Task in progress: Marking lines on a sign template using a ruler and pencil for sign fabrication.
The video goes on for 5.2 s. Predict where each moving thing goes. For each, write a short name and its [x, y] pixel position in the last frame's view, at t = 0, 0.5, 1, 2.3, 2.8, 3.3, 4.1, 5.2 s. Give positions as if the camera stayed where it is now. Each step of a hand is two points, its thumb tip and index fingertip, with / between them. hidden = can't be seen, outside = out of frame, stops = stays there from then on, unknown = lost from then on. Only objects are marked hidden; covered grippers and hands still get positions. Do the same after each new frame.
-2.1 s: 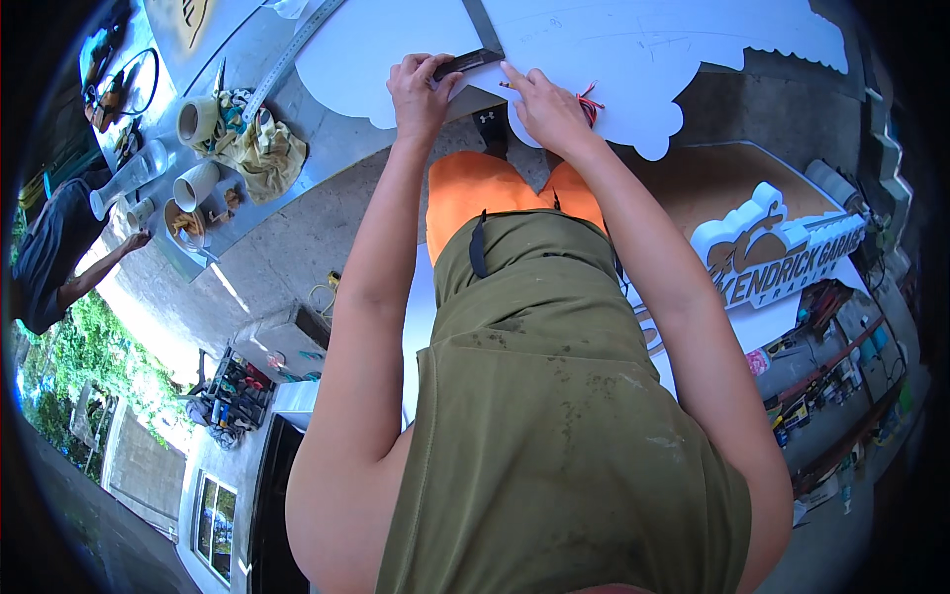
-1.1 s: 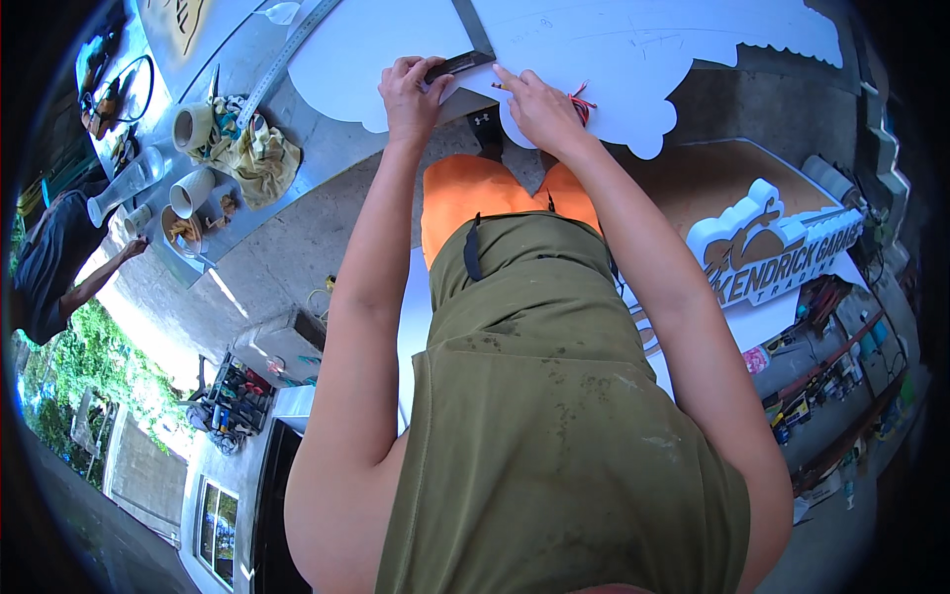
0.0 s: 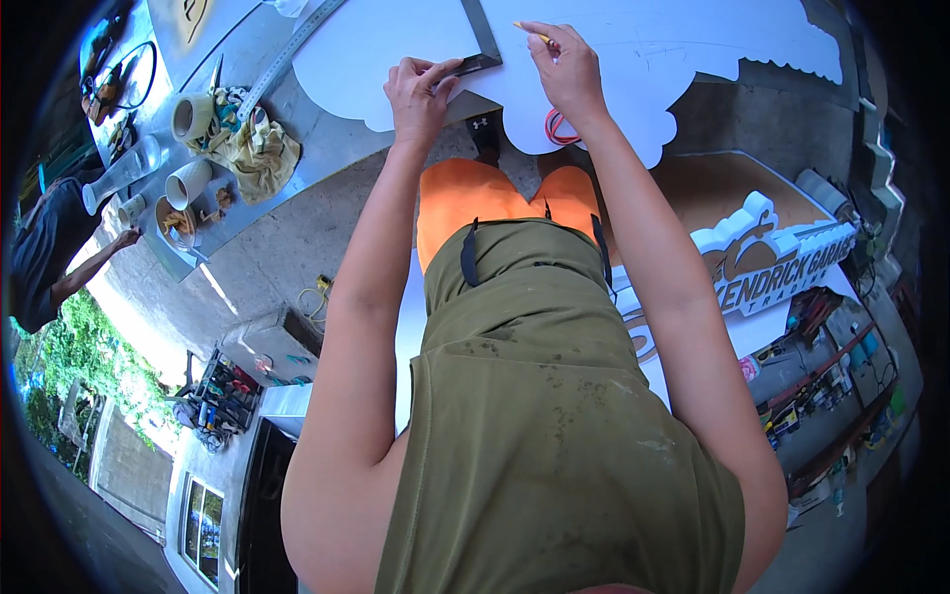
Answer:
metal try square with black handle: [485, 42] [485, 39] [490, 40] [712, 17] [784, 32] [776, 17] stops
yellow pencil: [534, 34] [507, 16] [527, 77] [769, 129] [780, 117] [787, 101] [797, 91] [798, 88]
left hand: [456, 80]/[460, 62] [457, 80]/[463, 63] [459, 81]/[465, 63] [687, 43]/[687, 23] [771, 44]/[768, 31] [761, 28]/[759, 15] [764, 33]/[762, 19] [765, 33]/[764, 20]
right hand: [533, 37]/[527, 27] [505, 17]/[503, 3] [527, 82]/[520, 72] [772, 133]/[766, 124] [784, 122]/[780, 113] [790, 105]/[785, 96] [804, 96]/[794, 85] [806, 93]/[794, 83]

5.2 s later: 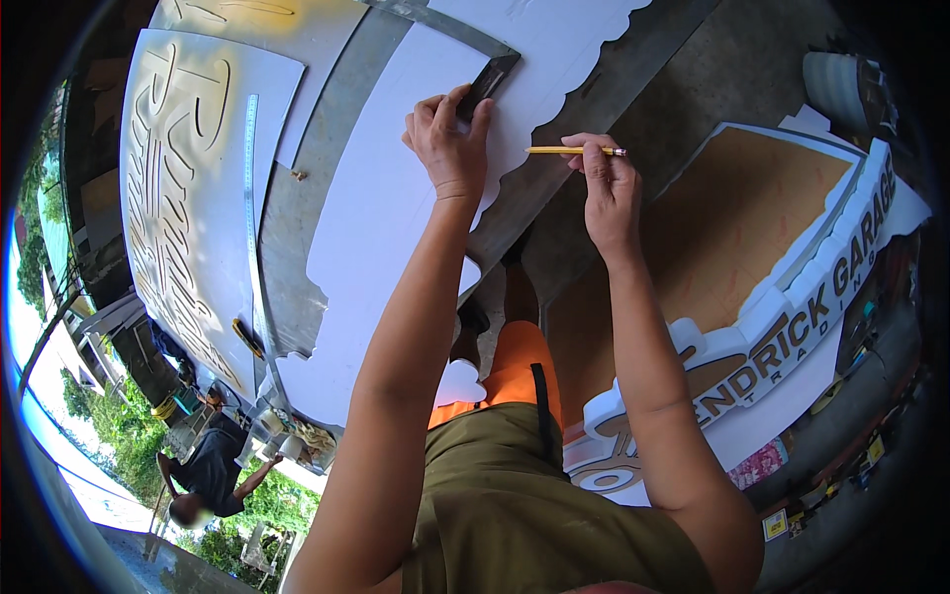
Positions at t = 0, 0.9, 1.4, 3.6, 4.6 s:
yellow pencil: [574, 150] [517, 99] [518, 100] [519, 99] [520, 91]
left hand: [489, 105]/[469, 89] [488, 107]/[465, 88] [471, 126]/[459, 97] stops
right hand: [591, 143]/[569, 143] [539, 109]/[504, 74] [544, 108]/[502, 69] [541, 108]/[506, 68] [534, 94]/[511, 60]

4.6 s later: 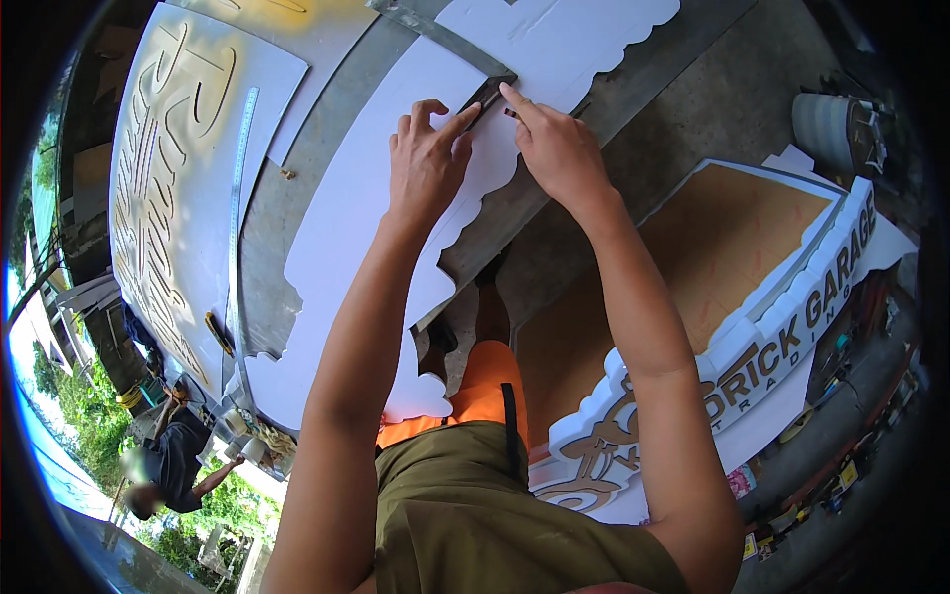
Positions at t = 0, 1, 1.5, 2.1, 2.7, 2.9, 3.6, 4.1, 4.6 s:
metal try square with black handle: [490, 67] [487, 66] [488, 65] [484, 68] [472, 83] [415, 172] [269, 448] [231, 402] [240, 356]
yellow pencil: [512, 113] [523, 49] [523, 40] [531, 56] [596, 179] [538, 312] [347, 473] [345, 478] [389, 493]
left hand: [465, 139]/[478, 108] [461, 135]/[479, 109] [459, 135]/[478, 109] [459, 136]/[477, 109] [446, 135]/[447, 100] [392, 206]/[395, 176] [289, 447]/[279, 442] [255, 415]/[245, 409] [244, 371]/[236, 364]
right hand: [524, 118]/[507, 82] [521, 41]/[525, 40] [512, 29]/[523, 32] [522, 41]/[530, 43] [603, 170]/[591, 163] [546, 310]/[539, 298] [353, 481]/[350, 472] [351, 487]/[347, 479] [394, 501]/[392, 493]

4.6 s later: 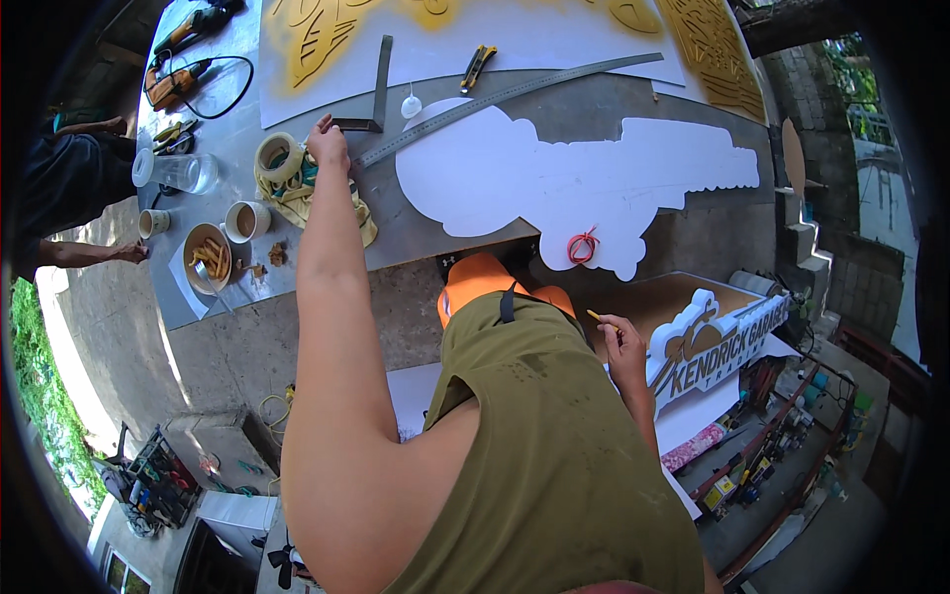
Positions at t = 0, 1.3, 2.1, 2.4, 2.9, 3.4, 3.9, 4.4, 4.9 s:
yellow pencil: [600, 318] [598, 299] [582, 292] [577, 285] [572, 286] [574, 286] [559, 278] [575, 293] [593, 301]
left hand: [337, 128]/[330, 114] [448, 231]/[451, 212] [441, 207]/[451, 196] [453, 224]/[463, 215] [436, 213]/[442, 202] [426, 233]/[428, 220] [412, 247]/[413, 236] [496, 255]/[497, 241] [589, 303]/[587, 295]
right hand: [607, 326]/[604, 319] [601, 308]/[599, 297] [585, 305]/[587, 293] [580, 301]/[582, 288] [582, 302]/[580, 290] [580, 294]/[577, 285] [571, 288]/[568, 279] [582, 300]/[577, 289] [594, 311]/[595, 302]

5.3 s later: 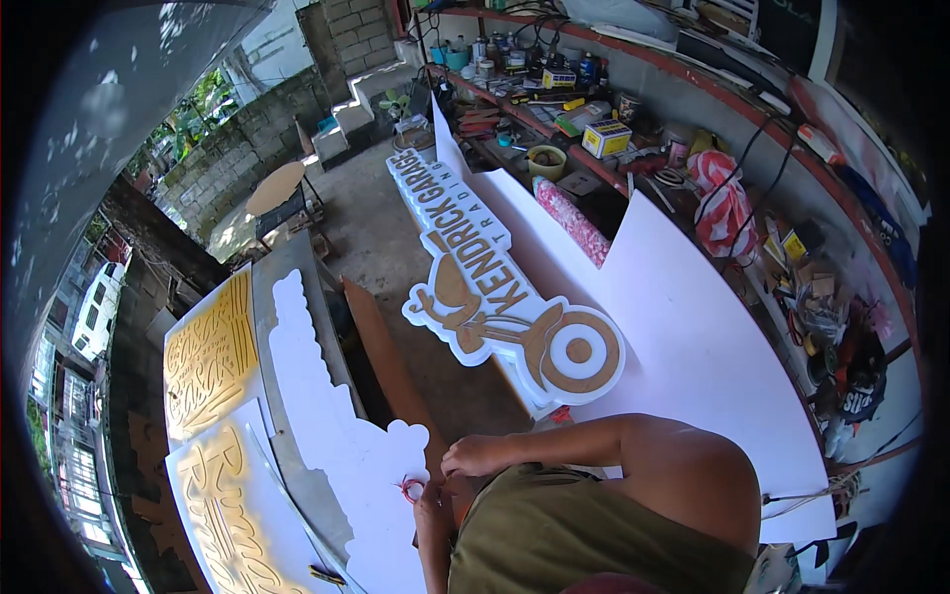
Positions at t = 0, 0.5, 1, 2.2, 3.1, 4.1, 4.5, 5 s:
yellow pencil: [455, 484] [475, 457] [536, 461] outside outside hidden hidden hidden
coil of red wire: [413, 489] [413, 489] [413, 489] [413, 489] [413, 489] [414, 489] [419, 487] [422, 463]
left hand: [445, 491]/[443, 485] [609, 513]/[625, 478] [648, 504]/[663, 483] outside outside outside outside outside
right hand: [455, 477]/[450, 475] [486, 460]/[487, 457] [554, 454]/[550, 455] [611, 493]/[603, 486] [583, 519]/[582, 514] [429, 482]/[419, 480] [439, 489]/[423, 481] [422, 447]/[416, 449]

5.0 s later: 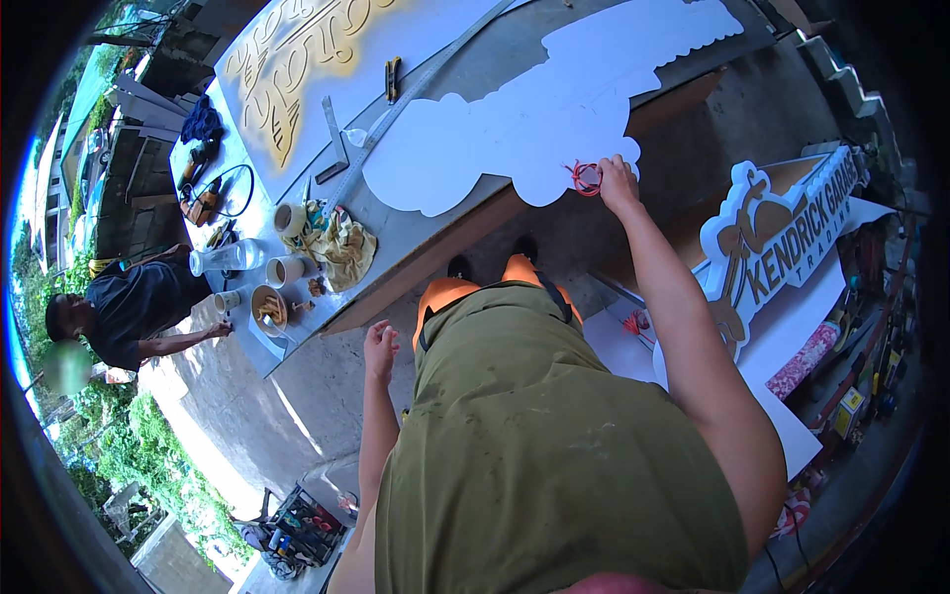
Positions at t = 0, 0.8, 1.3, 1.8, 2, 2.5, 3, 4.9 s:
left hand: [390, 326]/[388, 322] [415, 333]/[412, 330] [409, 334]/[406, 330] [365, 337]/[366, 334] [364, 343]/[366, 340] [336, 325]/[340, 319] [246, 329]/[245, 320] [211, 340]/[206, 329]
right hand: [603, 176]/[599, 169] [549, 253]/[542, 252] [597, 234]/[592, 234] [515, 272]/[512, 272] [518, 278]/[515, 278] [516, 293]/[516, 292] [504, 275]/[501, 276] [498, 282]/[497, 281]

